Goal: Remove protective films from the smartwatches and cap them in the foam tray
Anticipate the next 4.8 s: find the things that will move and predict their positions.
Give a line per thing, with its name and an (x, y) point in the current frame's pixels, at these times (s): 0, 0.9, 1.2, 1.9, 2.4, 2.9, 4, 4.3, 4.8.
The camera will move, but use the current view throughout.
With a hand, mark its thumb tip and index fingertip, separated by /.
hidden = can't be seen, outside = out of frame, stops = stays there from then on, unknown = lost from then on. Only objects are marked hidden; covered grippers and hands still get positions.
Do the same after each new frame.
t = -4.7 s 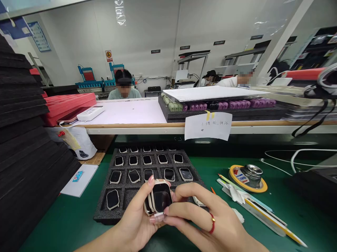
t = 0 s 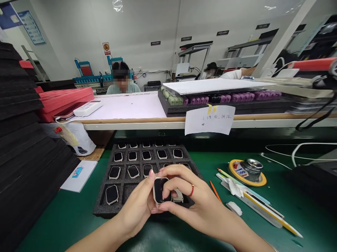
beige smartwatch: (162, 190) (163, 196) (162, 194) (156, 186) (129, 194) stops
beige smartwatch: (112, 194) (112, 194) (112, 194) (112, 194) (111, 196) (135, 175) (140, 169) (153, 174) (164, 187)
beige smartwatch: (185, 169) (185, 169) (185, 169) (185, 169) (185, 169) (186, 170) (189, 177) (191, 181) (182, 192)
beige smartwatch: (168, 169) (168, 169) (168, 169) (168, 169) (168, 169) (168, 169) (170, 170) (172, 179) (171, 190)
beige smartwatch: (147, 170) (147, 170) (147, 170) (147, 170) (147, 170) (147, 170) (151, 179) (151, 185) (158, 190)
left hand: (157, 168)/(173, 186) (153, 170)/(178, 191) (152, 171)/(175, 187) (141, 158)/(138, 168) (114, 179)/(112, 188) (140, 172)/(138, 171) (157, 170)/(144, 170) (160, 169)/(162, 167) (163, 166)/(173, 177)
right hand: (162, 200)/(164, 199) (193, 208)/(176, 202) (174, 215)/(163, 210) (154, 195)/(153, 174) (156, 181)/(152, 171) (183, 171)/(184, 167) (168, 174)/(163, 164) (175, 187)/(176, 163) (162, 199)/(155, 161)

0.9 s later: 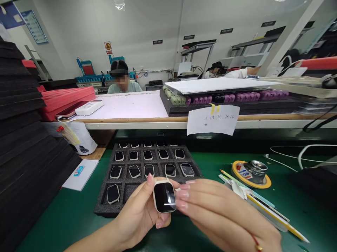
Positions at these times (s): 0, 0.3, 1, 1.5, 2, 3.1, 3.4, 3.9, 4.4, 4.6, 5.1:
beige smartwatch: (165, 197) (164, 194) (158, 186) (130, 193) stops
beige smartwatch: (113, 193) (113, 193) (113, 193) (113, 194) (137, 174) (141, 169) (154, 174) (166, 188) (173, 197) (174, 199) (166, 198)
beige smartwatch: (187, 169) (187, 169) (187, 169) (187, 169) (189, 171) (193, 178) (196, 184) (185, 194) (199, 199) (199, 201) (191, 199)
beige smartwatch: (170, 169) (170, 169) (170, 169) (170, 169) (170, 169) (171, 170) (175, 179) (173, 190) (183, 198) (184, 201) (176, 197)
beige smartwatch: (149, 170) (149, 170) (149, 170) (149, 170) (149, 170) (153, 180) (152, 185) (159, 191) (164, 197) (164, 199) (158, 197)
left hand: (155, 171)/(180, 192) (154, 172)/(177, 188) (142, 158)/(139, 168) (115, 179)/(113, 187) (142, 172)/(139, 171) (158, 171)/(145, 170) (162, 169)/(163, 167) (165, 166)/(175, 177) (198, 224)/(181, 180) (201, 230)/(182, 183) (198, 222)/(180, 180)
right hand: (195, 210)/(178, 204) (176, 217)/(165, 211) (155, 196)/(154, 174) (157, 181)/(154, 170) (185, 171)/(186, 168) (169, 174)/(164, 164) (177, 188)/(178, 163) (163, 200)/(157, 161) (164, 217)/(171, 156) (164, 220)/(170, 155) (167, 231)/(172, 166)

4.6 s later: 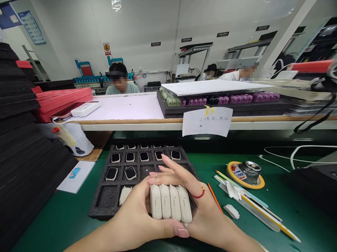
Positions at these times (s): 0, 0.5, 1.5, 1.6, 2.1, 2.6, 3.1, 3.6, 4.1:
beige smartwatch: (166, 202) (158, 200) (169, 197) (169, 196) (170, 198) (166, 197) (159, 204) (163, 212) (167, 195)
beige smartwatch: (185, 204) (177, 202) (188, 201) (188, 202) (190, 202) (186, 206) (179, 207) (183, 211) (187, 199)
beige smartwatch: (175, 203) (167, 200) (178, 199) (178, 199) (180, 200) (176, 203) (168, 205) (173, 210) (177, 197)
beige smartwatch: (156, 202) (150, 200) (159, 196) (159, 196) (161, 197) (156, 196) (151, 201) (154, 215) (159, 194)
left hand: (191, 232)/(175, 185) (189, 225)/(173, 182) (182, 211)/(174, 179) (178, 206)/(172, 177) (173, 215)/(175, 178) (175, 201)/(175, 177) (192, 227)/(172, 183) (183, 220)/(183, 193) outside/(158, 157)
right hand: (155, 223)/(162, 157) (158, 234)/(162, 169) (158, 214)/(175, 153) (160, 210)/(172, 153) (161, 216)/(169, 152) (158, 213)/(171, 154) (159, 219)/(166, 173) (197, 178)/(170, 147) (156, 213)/(175, 145)

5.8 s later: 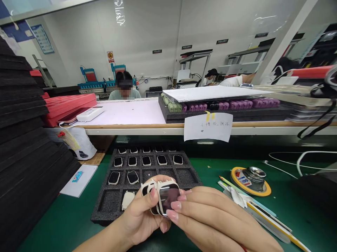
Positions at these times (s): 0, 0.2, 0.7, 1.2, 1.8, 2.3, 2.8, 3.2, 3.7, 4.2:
beige smartwatch: (152, 197) (150, 191) (150, 188) (151, 194) (152, 202) (150, 204) (151, 206) (152, 204) (141, 180) (163, 196)
beige smartwatch: (169, 199) (169, 195) (174, 193) (187, 176) stops
beige smartwatch: (157, 202) (156, 202) (158, 195) (145, 187) (164, 197) (163, 200) (163, 199) (168, 198) (166, 174) hidden
beige smartwatch: (145, 190) (145, 188) (145, 187) hidden hidden hidden hidden hidden hidden (151, 200)
clear protective film: hidden hidden hidden hidden hidden (184, 175) (164, 194) hidden hidden hidden
left hand: (157, 186)/(169, 181) (160, 187)/(166, 182) (165, 184)/(162, 178) (147, 167)/(156, 174) (157, 171)/(168, 188) (156, 173)/(171, 188) (155, 176)/(168, 190) (158, 176)/(167, 186) (142, 162)/(152, 173) (155, 169)/(170, 186)

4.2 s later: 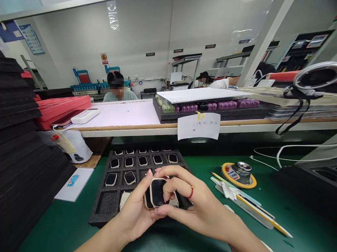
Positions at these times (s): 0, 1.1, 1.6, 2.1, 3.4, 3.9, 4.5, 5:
beige smartwatch: (159, 193) (160, 195) (160, 193) (148, 177) stops
beige smartwatch: (148, 198) (148, 201) (148, 200) (134, 180) (162, 197) (160, 193) (158, 196) (105, 203)
clear protective film: hidden hidden hidden hidden (192, 156) (160, 191) hidden hidden
left hand: (152, 168)/(166, 183) (151, 172)/(165, 187) (154, 171)/(161, 180) (133, 159)/(144, 177) (151, 172)/(178, 184) (150, 173)/(170, 184) (155, 178)/(158, 185) (103, 181)/(105, 186)
right hand: (159, 211)/(166, 203) (162, 210)/(155, 194) (161, 199)/(156, 174) (152, 168)/(147, 159) (199, 174)/(203, 169) (168, 213)/(158, 208) (159, 219)/(152, 177) (137, 183)/(131, 179)

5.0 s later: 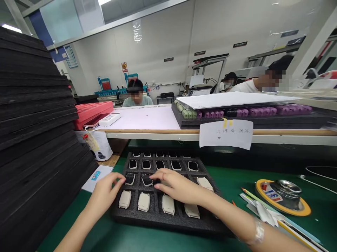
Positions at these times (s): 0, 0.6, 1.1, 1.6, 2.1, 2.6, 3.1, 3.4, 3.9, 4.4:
beige smartwatch: (130, 178) (128, 177) (134, 162) (143, 163) (168, 184) (185, 191) (184, 194) (185, 194) (181, 203) (188, 194)
beige smartwatch: (147, 180) (147, 163) (149, 161) (199, 183) (182, 184) (201, 198) (201, 202) (201, 203) (199, 208) (206, 202)
beige smartwatch: (133, 165) (133, 165) (135, 166) (146, 170) (162, 181) (175, 194) (175, 197) (174, 197) (170, 208) (177, 196)
beige smartwatch: (146, 165) (147, 165) (148, 165) (184, 179) (175, 186) (193, 194) (192, 198) (193, 198) (189, 204) (197, 198)
left hand: (124, 177)/(125, 182) (133, 172)/(131, 169) (138, 159)/(137, 157) (153, 158)/(155, 162) (179, 172)/(183, 175) (175, 177)/(186, 176) (209, 228)/(192, 186) (206, 224)/(194, 187) (204, 224)/(200, 194) (205, 232)/(179, 163)
right hand: (156, 184)/(150, 179) (143, 164)/(144, 162) (145, 165)/(147, 159) (187, 189)/(186, 169) (175, 194)/(170, 169) (174, 210)/(178, 160) (176, 219)/(175, 166) (176, 217)/(178, 160) (211, 210)/(185, 156) (176, 218)/(189, 153)

